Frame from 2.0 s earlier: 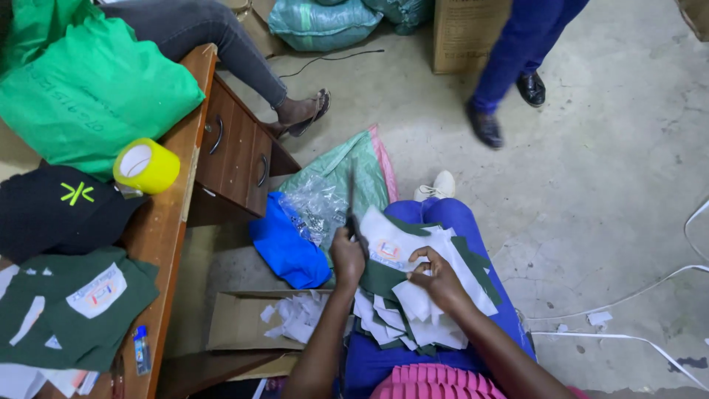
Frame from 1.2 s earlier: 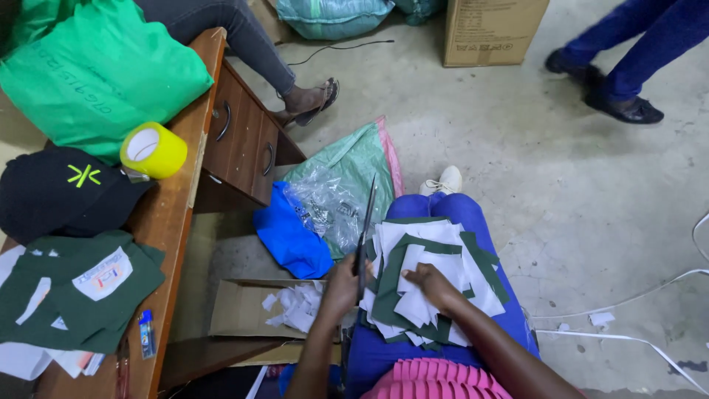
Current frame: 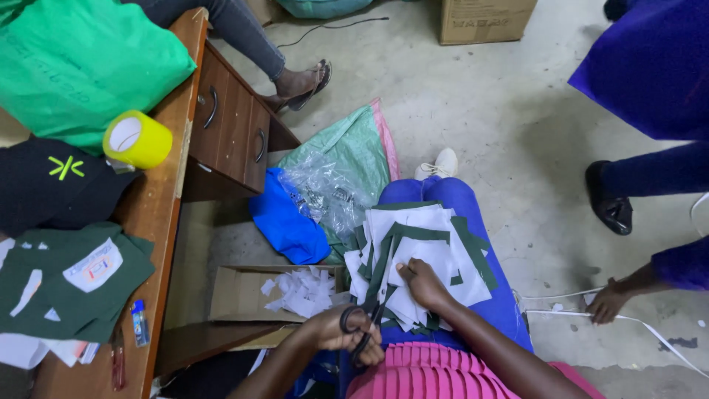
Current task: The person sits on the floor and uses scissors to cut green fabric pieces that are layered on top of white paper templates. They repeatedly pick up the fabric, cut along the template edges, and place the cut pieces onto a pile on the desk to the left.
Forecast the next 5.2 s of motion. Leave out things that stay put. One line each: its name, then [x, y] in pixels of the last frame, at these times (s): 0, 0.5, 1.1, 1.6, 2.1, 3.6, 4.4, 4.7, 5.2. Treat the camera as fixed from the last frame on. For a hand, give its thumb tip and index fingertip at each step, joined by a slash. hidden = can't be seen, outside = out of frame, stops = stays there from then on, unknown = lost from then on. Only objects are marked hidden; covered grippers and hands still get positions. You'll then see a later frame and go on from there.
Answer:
black-handled scissors: [374, 305] [377, 297] [415, 212] [396, 220] [393, 239] [350, 305] [363, 283] [360, 277] [354, 285]
green fabric piece with embroidered badge: [414, 269] [414, 268] [409, 274] [405, 273] [408, 275] [389, 274] [392, 277] [390, 282] [389, 284]
left hand: [374, 330]/[380, 342] [379, 307]/[383, 319] [397, 235]/[393, 231] [388, 239]/[385, 238] [386, 259]/[382, 258] [340, 340]/[342, 348] [358, 311]/[353, 321] [331, 292]/[331, 293] [324, 302]/[318, 306]
right hand: [398, 261]/[410, 277] [397, 274]/[414, 285] [415, 285]/[426, 291] [440, 284]/[429, 285] [390, 262]/[392, 274] [386, 265]/[406, 276] [395, 282]/[399, 282] [415, 270]/[406, 274] [403, 260]/[424, 273]

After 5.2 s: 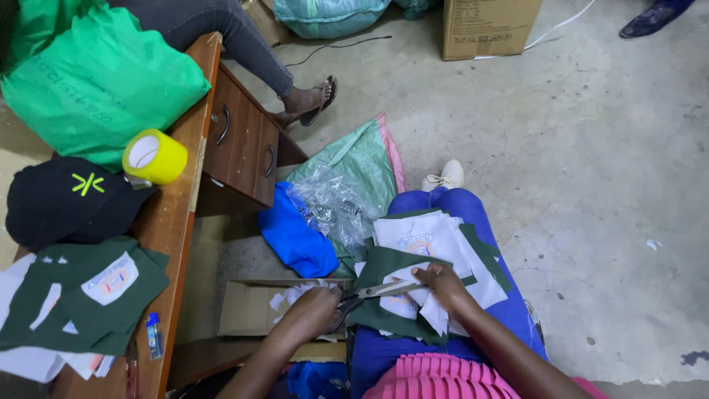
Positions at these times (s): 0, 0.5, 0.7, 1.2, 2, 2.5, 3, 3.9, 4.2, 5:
black-handled scissors: [363, 294] [351, 322] [342, 326] [341, 316] [339, 315] [336, 301] [344, 249] [307, 269] [381, 236] [267, 304]
green fabric piece with embroidered badge: [399, 293] [391, 282] [389, 281] [386, 285] [385, 287] [382, 286] [375, 288] [89, 285] stops
white backing offcut: hidden hidden hidden hidden hidden [412, 310] [421, 285] [423, 281] [410, 266] [290, 302]
left hand: [334, 311]/[329, 314] [335, 366]/[338, 372] [327, 370]/[331, 375] [329, 353]/[330, 364] [318, 354]/[317, 358] [331, 328]/[325, 345] [352, 270]/[347, 263] [305, 262]/[311, 266] [406, 263]/[391, 255] [276, 309]/[270, 317]
right hand: [412, 268]/[434, 281] [387, 265]/[408, 265] [383, 269]/[398, 278] [378, 282]/[394, 284] [379, 281]/[395, 285] [379, 292]/[390, 288] [415, 271]/[411, 267] [426, 278]/[420, 268] [402, 259]/[409, 252] [403, 274]/[404, 269]

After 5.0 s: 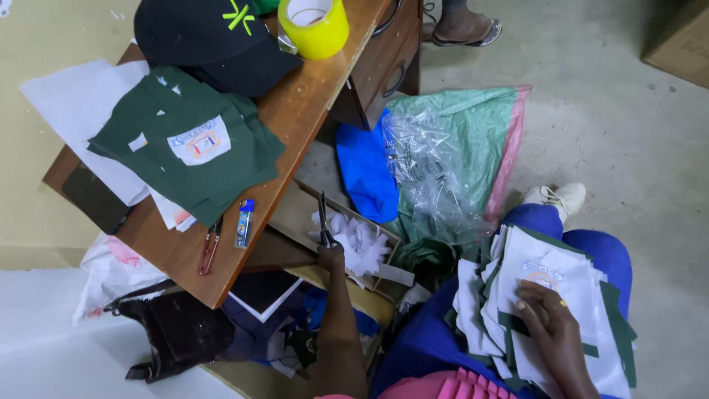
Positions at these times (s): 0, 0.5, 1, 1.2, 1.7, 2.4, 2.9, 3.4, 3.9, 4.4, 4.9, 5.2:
black-handled scissors: [325, 227] [401, 209] [481, 259] [482, 262] [498, 267] [493, 264] [495, 263] [503, 276] [495, 236] [479, 232] [488, 239] [510, 239]
green fabric piece with embroidered badge: [545, 283] [545, 283] [545, 283] [545, 283] [545, 283] [545, 283] [545, 283] [549, 283] [530, 278] [525, 281] [536, 283] [535, 278]
left hand: [331, 237]/[322, 240] [411, 229]/[404, 226] [482, 297]/[475, 284] [485, 302]/[477, 291] [498, 309]/[489, 300] [494, 306]/[485, 300] [496, 305]/[487, 298] [503, 316]/[494, 307] [493, 273]/[475, 266] [464, 258]/[459, 257] [490, 276]/[482, 270] [506, 286]/[497, 267]
right hand: [521, 305]/[522, 298] [518, 322]/[526, 299] [538, 331]/[536, 311] [543, 335]/[542, 312] [539, 323]/[546, 308] [532, 305]/[532, 289] [539, 331]/[541, 306] [539, 321]/[544, 318] [493, 277]/[493, 282] [480, 292]/[495, 287] [506, 290]/[505, 298] [496, 292]/[503, 303]

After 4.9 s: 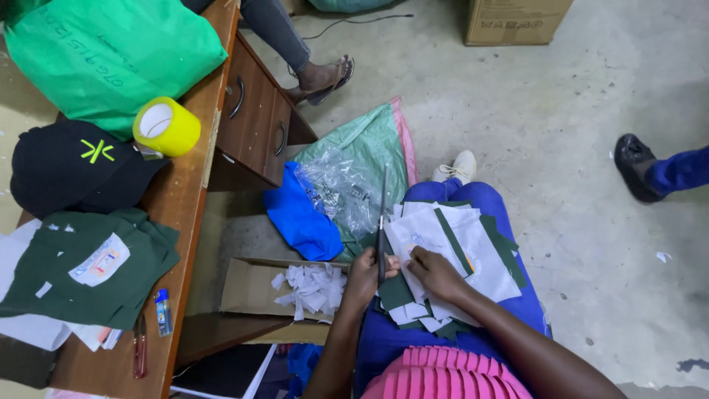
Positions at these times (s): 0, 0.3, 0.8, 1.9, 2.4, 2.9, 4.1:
black-handled scissors: [381, 231] [393, 222] [404, 296] [400, 298] [397, 276] [389, 260] [360, 217]
green fabric piece with embroidered badge: [425, 246] [425, 243] [440, 240] [428, 239] [421, 237] [413, 237] [402, 251]
left hand: [394, 258]/[391, 257] [406, 260]/[397, 249] [404, 335]/[400, 344] [402, 334]/[402, 344] [398, 302]/[405, 317] [393, 277]/[401, 290] [372, 233]/[367, 234]
right hand: [408, 264]/[414, 270] [404, 269]/[418, 275] [432, 240]/[436, 248] [418, 245]/[420, 245] [409, 250]/[410, 245] [405, 254]/[404, 247] [433, 250]/[424, 237]

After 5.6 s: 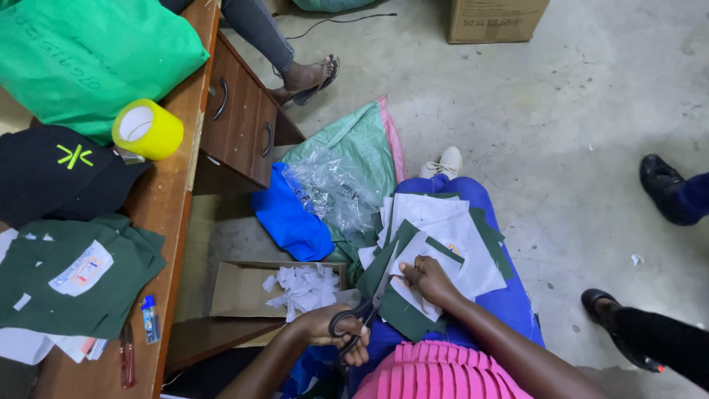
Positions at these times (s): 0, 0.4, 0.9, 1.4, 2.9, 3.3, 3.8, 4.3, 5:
black-handled scissors: [374, 301] [382, 293] [385, 283] [410, 215] [378, 216] [413, 261] [375, 285] [360, 330] [391, 295]
left hand: [368, 333]/[367, 347] [378, 324]/[377, 340] [380, 308]/[378, 322] [395, 235]/[392, 225] [388, 242]/[383, 241] [405, 279]/[396, 274] [378, 312]/[375, 320] [349, 371]/[347, 378] [383, 326]/[387, 342]
right hand: [399, 263]/[412, 286] [399, 268]/[415, 288] [395, 288]/[418, 292] [413, 281]/[402, 273] [433, 262]/[432, 272] [407, 260]/[413, 267] [407, 256]/[414, 268] [414, 258]/[429, 267] [413, 263]/[418, 273]

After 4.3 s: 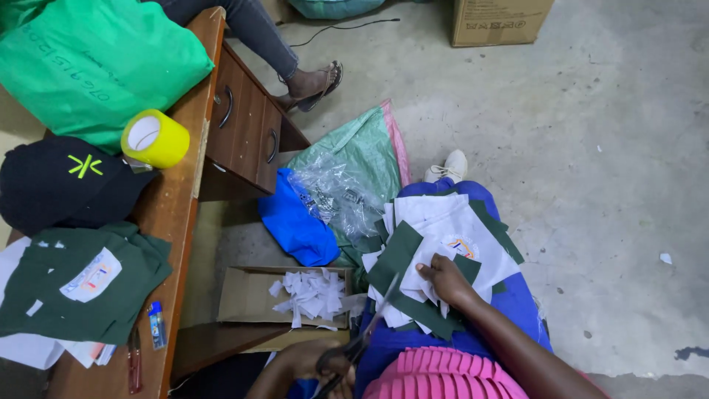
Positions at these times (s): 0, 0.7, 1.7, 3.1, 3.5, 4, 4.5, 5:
black-handled scissors: [363, 336] [394, 300] [412, 217] [391, 275] [361, 319] [363, 302] [374, 298] [385, 295]
green fabric piece with embroidered badge: [421, 277] [421, 277] [420, 282] [422, 285] [418, 285] [420, 288] [418, 289] [416, 292]
left hand: [352, 377]/[351, 384] [387, 332]/[391, 347] [400, 240]/[397, 234] [401, 288]/[390, 280] [333, 355]/[334, 361] [339, 327]/[337, 337] [357, 323]/[351, 330] [372, 314]/[365, 322]
right hand: [418, 262]/[433, 272] [417, 268]/[422, 278] [427, 283]/[422, 280] [412, 274]/[414, 281] [416, 277]/[418, 281] [413, 284]/[419, 274] [410, 289]/[413, 287] [409, 308]/[418, 303]

